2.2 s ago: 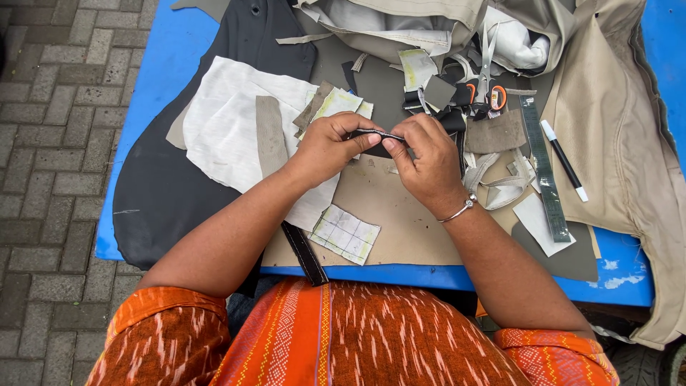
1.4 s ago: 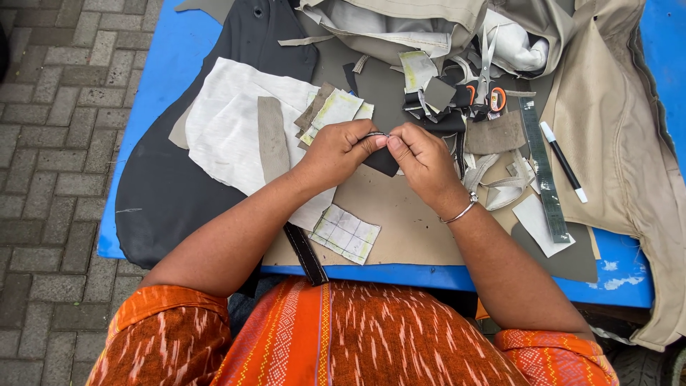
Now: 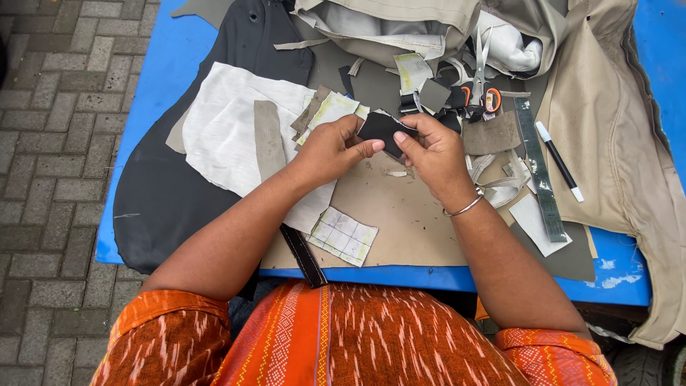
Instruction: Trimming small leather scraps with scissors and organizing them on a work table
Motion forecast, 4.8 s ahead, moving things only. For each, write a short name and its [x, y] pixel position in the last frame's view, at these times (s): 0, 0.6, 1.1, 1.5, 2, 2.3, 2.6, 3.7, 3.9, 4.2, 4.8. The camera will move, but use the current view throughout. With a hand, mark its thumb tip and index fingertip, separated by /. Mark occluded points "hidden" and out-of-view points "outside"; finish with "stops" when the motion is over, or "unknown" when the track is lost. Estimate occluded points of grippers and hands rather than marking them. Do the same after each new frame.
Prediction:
small black leather scrap: [386, 131] [431, 87] stops
small black leather scrap with pale backing: [333, 109] [333, 109] [340, 108] [369, 97] [393, 104] [371, 112] [378, 107] [375, 117] [376, 121] [376, 128] [376, 136]
left hand: [378, 142]/[369, 137] [342, 142]/[328, 96] [327, 126]/[330, 103] [363, 122]/[367, 99] [366, 88]/[365, 86] [360, 108]/[364, 104] [357, 110]/[364, 101] [374, 120]/[374, 109] [376, 123]/[375, 111] [375, 122]/[375, 116] [377, 136]/[377, 132]
right hand: [401, 132]/[398, 124] [414, 126]/[410, 100] [385, 148]/[379, 130] [377, 136]/[375, 100] [397, 113]/[392, 107] [376, 128]/[373, 121] [390, 116]/[396, 121] [395, 116]/[404, 118] [395, 118]/[396, 117] [394, 119]/[393, 123] [392, 120]/[391, 129]

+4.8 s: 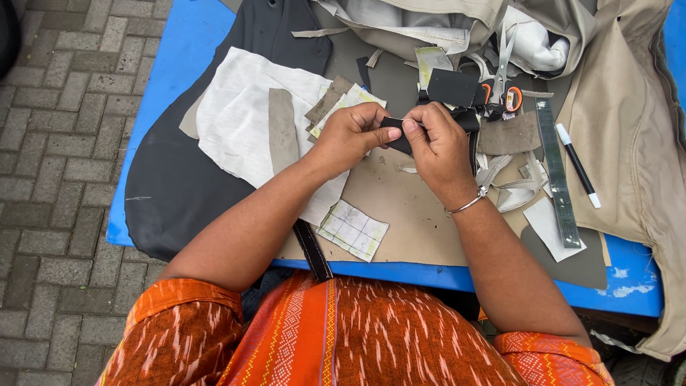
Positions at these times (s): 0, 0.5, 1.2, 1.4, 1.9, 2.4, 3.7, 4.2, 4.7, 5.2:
small black leather scrap with pale backing: [397, 133] [397, 130] [396, 121] [400, 121] [434, 94] [447, 81] hidden [467, 81] stops
pale-backed leather rectangle with yellow edges: [353, 100] [353, 100] [353, 100] [353, 100] [353, 100] [359, 120] [362, 94] [369, 79] [402, 132] [391, 140]
black leather strip: hidden hidden hidden hidden hidden hidden hidden [396, 133] [410, 112] [391, 125]
left hand: [392, 132]/[391, 128] [400, 137]/[396, 135] [388, 124]/[385, 127] [391, 124]/[387, 129] [372, 115]/[361, 107] [356, 137]/[348, 94] [364, 109]/[361, 74] [373, 106]/[366, 89] [394, 130]/[399, 122] [386, 119]/[389, 108]
right hand: [409, 116]/[407, 125] [414, 113]/[411, 124] [402, 128]/[402, 117] [402, 129]/[404, 127] [439, 101]/[438, 92] [451, 97]/[446, 80] [402, 115]/[402, 80] [408, 127]/[404, 124] [421, 119]/[419, 106] [445, 112]/[427, 103]

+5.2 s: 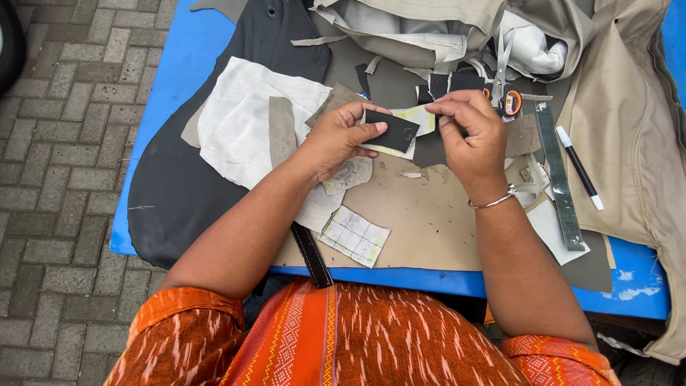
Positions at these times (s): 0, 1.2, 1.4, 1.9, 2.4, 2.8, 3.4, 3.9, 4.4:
orange-handled scissors: [499, 88] [503, 68] [423, 117] [384, 135] [388, 136] [390, 136] [391, 140] [396, 139] [398, 135]
pale-backed leather rectangle with yellow edges: [390, 147] [371, 77] [337, 50] [351, 46] [369, 63] [372, 69] [375, 69] [389, 79] [390, 79]
left hand: [386, 124]/[389, 114] [373, 107]/[340, 44] [355, 91]/[346, 51] [369, 102]/[355, 54] [374, 109]/[362, 66] [378, 112]/[365, 67] [378, 115]/[365, 69] [384, 126]/[374, 81] [387, 125]/[373, 93]
right hand: [446, 116]/[427, 108] [498, 93]/[495, 68] [434, 128]/[413, 130] [386, 155]/[379, 144] [386, 153]/[380, 148] [391, 149]/[384, 149] [389, 154]/[381, 152] [394, 148]/[380, 148] [395, 149]/[383, 149]

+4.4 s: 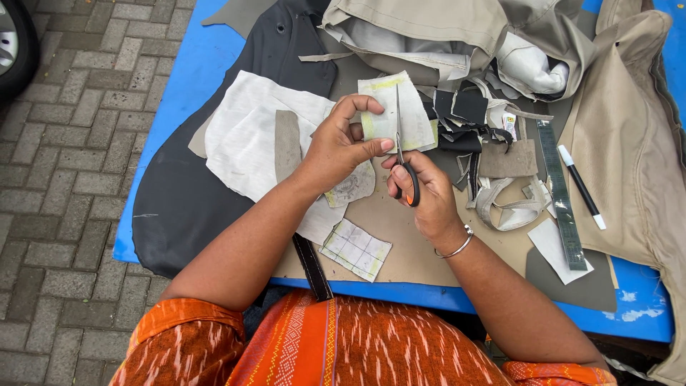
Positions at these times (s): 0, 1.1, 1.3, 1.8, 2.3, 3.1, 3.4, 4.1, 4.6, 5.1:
orange-handled scissors: [401, 158] [396, 163] [395, 164] [395, 166] [396, 165] [390, 167] [393, 166] stops
pale-backed leather rectangle with yellow edges: [394, 113] [384, 120] [383, 127] [388, 130] [388, 136] [380, 139] [380, 139] [378, 148] [378, 157] [377, 164]
left hand: [390, 142]/[377, 111] [379, 131]/[365, 117] [380, 140]/[368, 125] [382, 140]/[374, 125] [383, 147]/[376, 132] [373, 119]/[360, 102] [379, 125]/[364, 107] [383, 133]/[384, 125] [388, 141]/[391, 132] [394, 148]/[397, 142]
right hand: [397, 166]/[386, 165] [389, 171]/[383, 172] [386, 171]/[381, 174] [387, 170]/[379, 177] [390, 168]/[382, 176] [384, 174]/[380, 180] [385, 172]/[381, 177] [386, 171]/[380, 176] stops

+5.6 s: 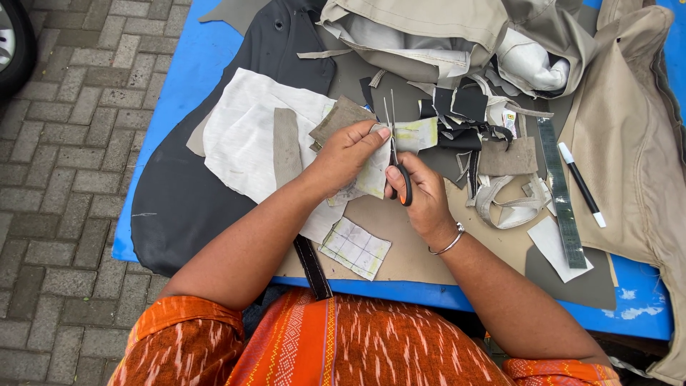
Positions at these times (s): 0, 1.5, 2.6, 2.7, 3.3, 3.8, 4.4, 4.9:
orange-handled scissors: [394, 157] [398, 160] [392, 182] stops
pale-backed leather rectangle with yellow edges: [374, 166] [364, 128] [386, 146] [388, 144] [394, 135] [395, 139] [397, 149] [397, 135]
left hand: [383, 131]/[385, 145] [348, 94]/[357, 95] [389, 133]/[396, 123] [380, 120]/[394, 121] [397, 145]/[396, 125] [399, 146]/[397, 129] [397, 150]/[399, 142] [387, 128]/[389, 121]
right hand: [389, 166]/[383, 176] [404, 183]/[409, 169] [395, 148]/[401, 150] [399, 141]/[403, 146] [405, 136]/[410, 143] [412, 138]/[414, 146] [406, 143]/[414, 132] [409, 142]/[406, 138]

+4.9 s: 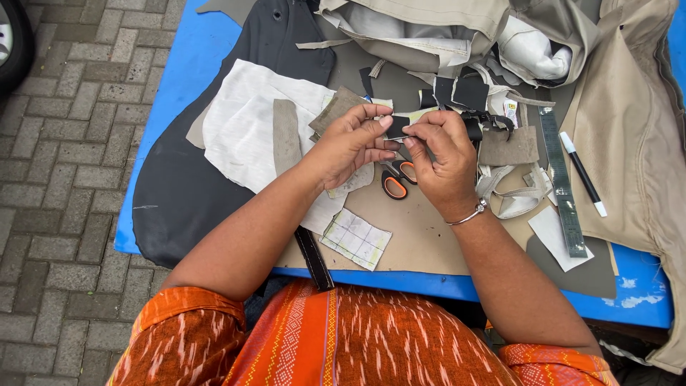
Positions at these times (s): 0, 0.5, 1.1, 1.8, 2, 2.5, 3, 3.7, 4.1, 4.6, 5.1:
pale-backed leather rectangle with yellow edges: [398, 127] [397, 124] [393, 142] [399, 131] [399, 140] [409, 128] [464, 92] [471, 91] stops
small black scrap with grey backing: hidden hidden hidden hidden hidden hidden hidden [416, 149] [438, 135] [419, 150] [406, 138]
left hand: [388, 119]/[390, 112] [396, 138]/[388, 108] [396, 131]/[398, 130] [389, 123]/[386, 137] [396, 131]/[390, 143] [396, 138]/[392, 150] [390, 125]/[389, 124] [392, 126]/[387, 123] [395, 141]/[391, 129] [395, 145]/[392, 132] [400, 135]/[402, 128]
right hand: [410, 133]/[406, 128] [405, 141]/[407, 142] [406, 140]/[402, 149] [402, 143]/[405, 155] [412, 131]/[407, 144] [406, 139]/[412, 125] [457, 109]/[473, 86] [426, 151]/[436, 132] [452, 129]/[449, 125] [419, 151]/[422, 138] [431, 131]/[420, 141]

